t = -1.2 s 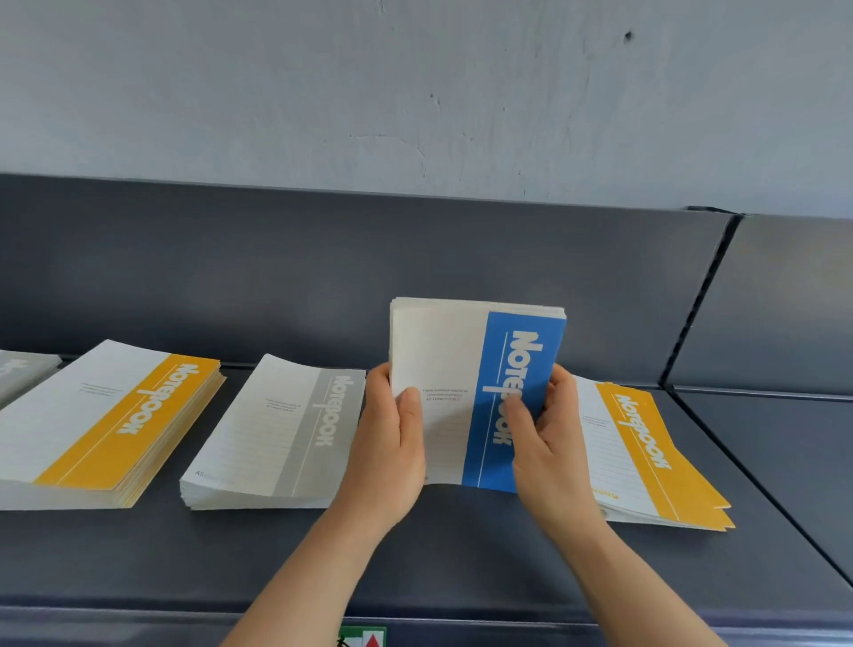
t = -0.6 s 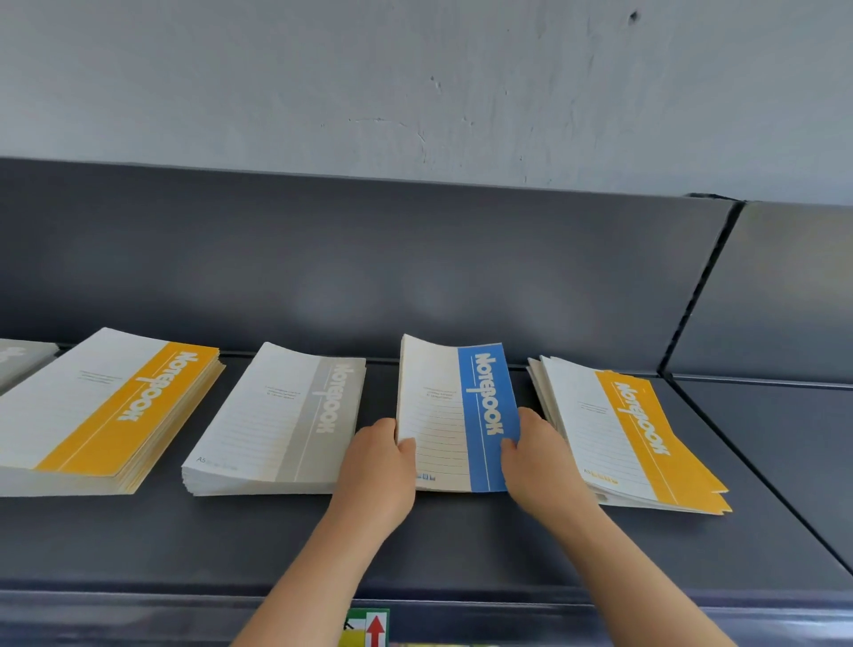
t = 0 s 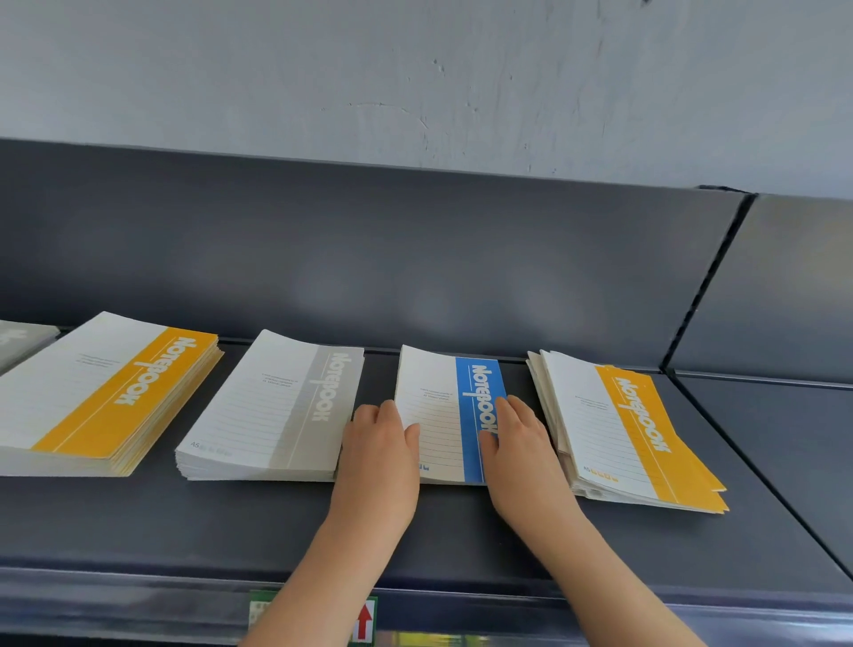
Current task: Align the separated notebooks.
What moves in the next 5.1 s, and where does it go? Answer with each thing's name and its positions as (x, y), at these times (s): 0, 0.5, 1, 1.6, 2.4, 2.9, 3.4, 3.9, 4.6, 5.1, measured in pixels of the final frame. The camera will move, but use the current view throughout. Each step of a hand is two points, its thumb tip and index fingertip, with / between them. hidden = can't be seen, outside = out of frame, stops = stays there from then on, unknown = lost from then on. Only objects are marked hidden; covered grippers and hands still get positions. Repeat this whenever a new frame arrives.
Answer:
stack of blue and white notebooks: (450, 415) (468, 415) stops
stack of yellow and white notebooks: (617, 431) (617, 431) (623, 429) (659, 406) (721, 385) (722, 386) (715, 372) (693, 378) (689, 382) (682, 377)
left hand: (411, 409)/(399, 406) (480, 384)/(464, 356) (584, 386)/(567, 405) (633, 390)/(626, 367) (660, 275)/(661, 264) (705, 353)/(656, 310) (687, 373)/(654, 334) (653, 400)/(638, 353) (634, 418)/(624, 359) (628, 403)/(624, 364)
right hand: (481, 423)/(490, 399) (549, 395)/(558, 355) (656, 417)/(666, 428) (680, 401)/(680, 379) (781, 277)/(748, 307) (737, 381)/(740, 344) (718, 396)/(724, 361) (708, 415)/(715, 379) (710, 419)/(719, 390) (708, 416)/(712, 388)

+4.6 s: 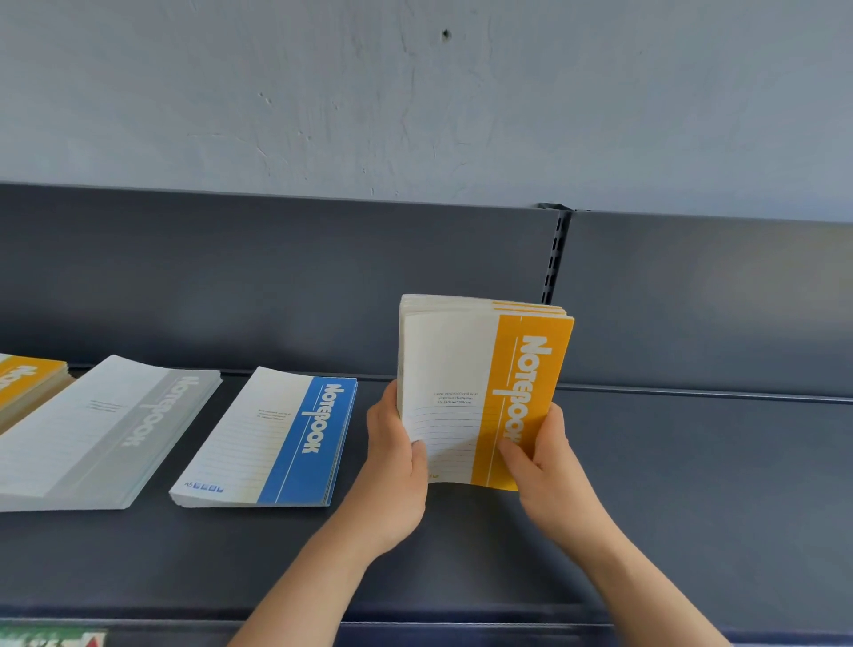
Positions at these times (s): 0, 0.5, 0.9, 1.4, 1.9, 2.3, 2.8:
stack of yellow and white notebooks: (477, 394) (473, 389) (468, 430) (473, 443) stops
left hand: (427, 432)/(417, 373) (420, 417)/(424, 379) (416, 435)/(419, 431) (425, 437)/(425, 441) (437, 432)/(429, 441) (418, 412)/(403, 419) (240, 410)/(212, 391)
right hand: (503, 430)/(512, 401) (503, 427)/(510, 399) (503, 453)/(495, 455) (511, 457)/(512, 459) (515, 450)/(520, 450) (502, 419)/(507, 419) (314, 423)/(344, 407)

